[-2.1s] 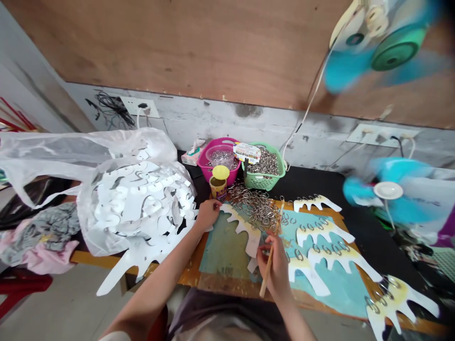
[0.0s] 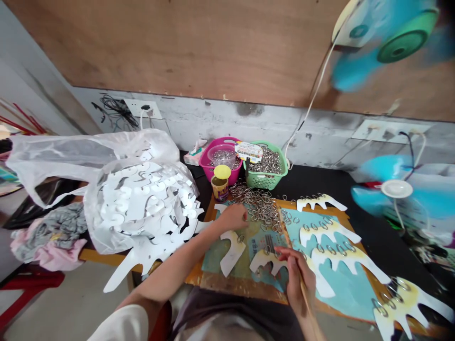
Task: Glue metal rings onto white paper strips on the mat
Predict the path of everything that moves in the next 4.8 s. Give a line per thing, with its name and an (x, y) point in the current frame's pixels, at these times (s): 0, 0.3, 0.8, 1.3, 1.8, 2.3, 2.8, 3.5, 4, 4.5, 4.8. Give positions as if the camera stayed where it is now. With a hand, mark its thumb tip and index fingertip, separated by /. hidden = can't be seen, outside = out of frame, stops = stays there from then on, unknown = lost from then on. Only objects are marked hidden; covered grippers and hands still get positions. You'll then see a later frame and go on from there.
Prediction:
left hand: (245, 223)/(244, 221) (242, 223)/(245, 224) (231, 220)/(234, 218) (232, 222)/(232, 220) (232, 211)/(234, 212) (233, 210)/(235, 211) (237, 214)/(241, 216) (237, 225)/(241, 232) (235, 204)/(239, 206) (231, 204)/(236, 203) (234, 206)/(233, 206)
right hand: (290, 257)/(280, 252) (292, 259)/(282, 254) (291, 260)/(281, 255) (292, 260)/(282, 254) (296, 265)/(279, 253) (301, 266)/(280, 255) (302, 266)/(282, 257) (303, 267)/(284, 258) (303, 267)/(283, 259) (301, 267)/(283, 259) (298, 266)/(279, 257)

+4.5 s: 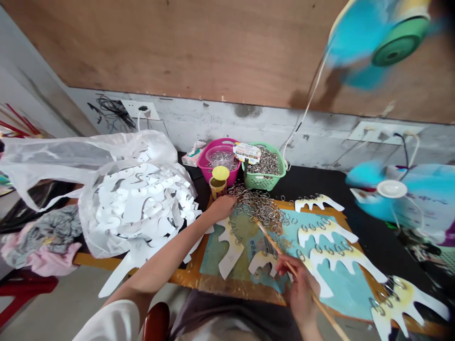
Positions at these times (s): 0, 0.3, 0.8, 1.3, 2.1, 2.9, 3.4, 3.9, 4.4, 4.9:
wooden glue brush: (301, 279) (297, 278) (299, 279) (299, 279) (317, 283) (308, 276) (307, 277) (316, 254) (230, 172) (272, 194)
left hand: (230, 205)/(235, 204) (233, 207)/(232, 207) (233, 204)/(236, 206) (234, 203)/(241, 206) (267, 223)/(270, 223) (234, 205)/(238, 206) (231, 211)/(231, 212) (227, 200)/(228, 202) (215, 208)/(213, 201) (211, 212)/(214, 207)
right hand: (300, 268)/(282, 260) (296, 267)/(278, 258) (298, 267)/(279, 259) (297, 268)/(280, 260) (320, 274)/(303, 260) (311, 272)/(296, 260) (310, 273)/(294, 260) (295, 235)/(287, 232) (215, 172)/(221, 183) (260, 188)/(257, 195)

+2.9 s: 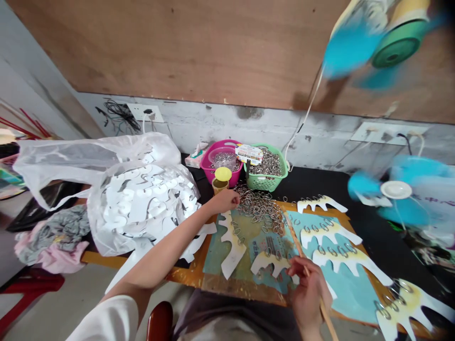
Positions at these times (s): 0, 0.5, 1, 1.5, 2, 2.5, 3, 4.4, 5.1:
wooden glue brush: (310, 277) (309, 277) (318, 255) (232, 173) (273, 194) (263, 221) (268, 220) (265, 199) (264, 204)
left hand: (236, 206)/(240, 207) (233, 212)/(233, 213) (229, 200)/(230, 203) (217, 209)/(216, 202) (213, 212)/(216, 207) (220, 226)/(223, 220) stops
right hand: (313, 273)/(298, 261) (312, 273)/(296, 261) (296, 235)/(289, 233) (217, 173)/(224, 184) (262, 189)/(259, 196) (249, 218)/(246, 219) (253, 216)/(249, 220) (258, 199)/(254, 204) (260, 205)/(256, 208)

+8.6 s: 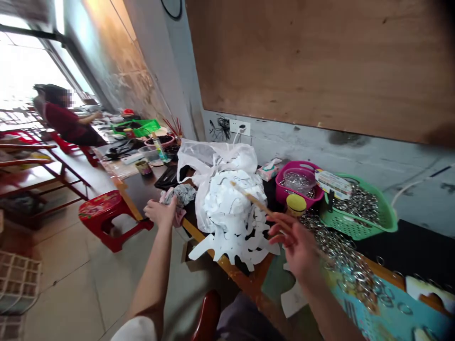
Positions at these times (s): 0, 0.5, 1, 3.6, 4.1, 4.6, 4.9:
wooden glue brush: (274, 216) (187, 221) (186, 223) (192, 221) stops
glue can with yellow lid: (295, 207) (295, 207) (295, 207) (295, 207) (294, 207) (286, 201) (284, 201)
plastic bag of white paper cutouts: (229, 197) (229, 197) (229, 197) (220, 182) (224, 181) stops
pink and grey cloth bundle: (176, 201) (171, 206) (179, 211) (181, 203) stops
stack of plain white paper strips: (231, 248) (231, 248) (231, 248) (231, 248) (223, 234) (226, 230) (234, 227)
left hand: (176, 197)/(164, 199) (154, 193)/(161, 193) (170, 205)/(172, 203) (202, 156)/(201, 158) (241, 255)/(255, 246) (258, 234)/(261, 224) (280, 255)/(288, 241)
right hand: (294, 224)/(276, 217) (183, 227)/(178, 223) (181, 233)/(179, 225) (226, 217)/(231, 187) (289, 215)/(312, 194) (280, 209)/(311, 203) (279, 218)/(309, 204)

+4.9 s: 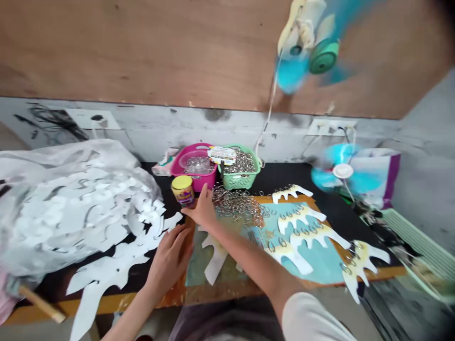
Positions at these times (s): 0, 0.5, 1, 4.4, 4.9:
white notched paper strip: (286, 253) (271, 254) (267, 251) (242, 224) (242, 224)
left hand: (191, 246)/(194, 228) (242, 261)/(242, 248) (237, 239)/(241, 238) (302, 291)/(320, 289) (296, 292)/(305, 290)
right hand: (182, 211)/(205, 183) (355, 255)/(356, 249) (367, 274)/(370, 265) (349, 279)/(357, 274) (358, 280)/(356, 282)

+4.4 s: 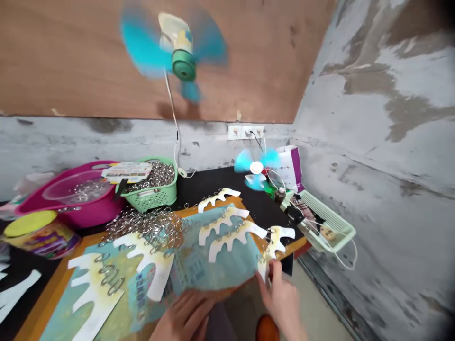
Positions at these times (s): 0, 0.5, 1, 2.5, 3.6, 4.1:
white notched paper strip: (273, 246) (268, 250) (226, 276) (219, 272) (219, 275) (223, 271)
left hand: (200, 319)/(217, 307) (192, 325)/(203, 317) (194, 291)/(204, 298) (185, 279)/(178, 287) (181, 307)/(184, 277) (180, 290)/(193, 270)
right hand: (261, 275)/(269, 266) (263, 274)/(265, 276) (200, 297)/(198, 304) (196, 273)/(190, 268) (195, 277)/(191, 282) (193, 280)/(190, 289)

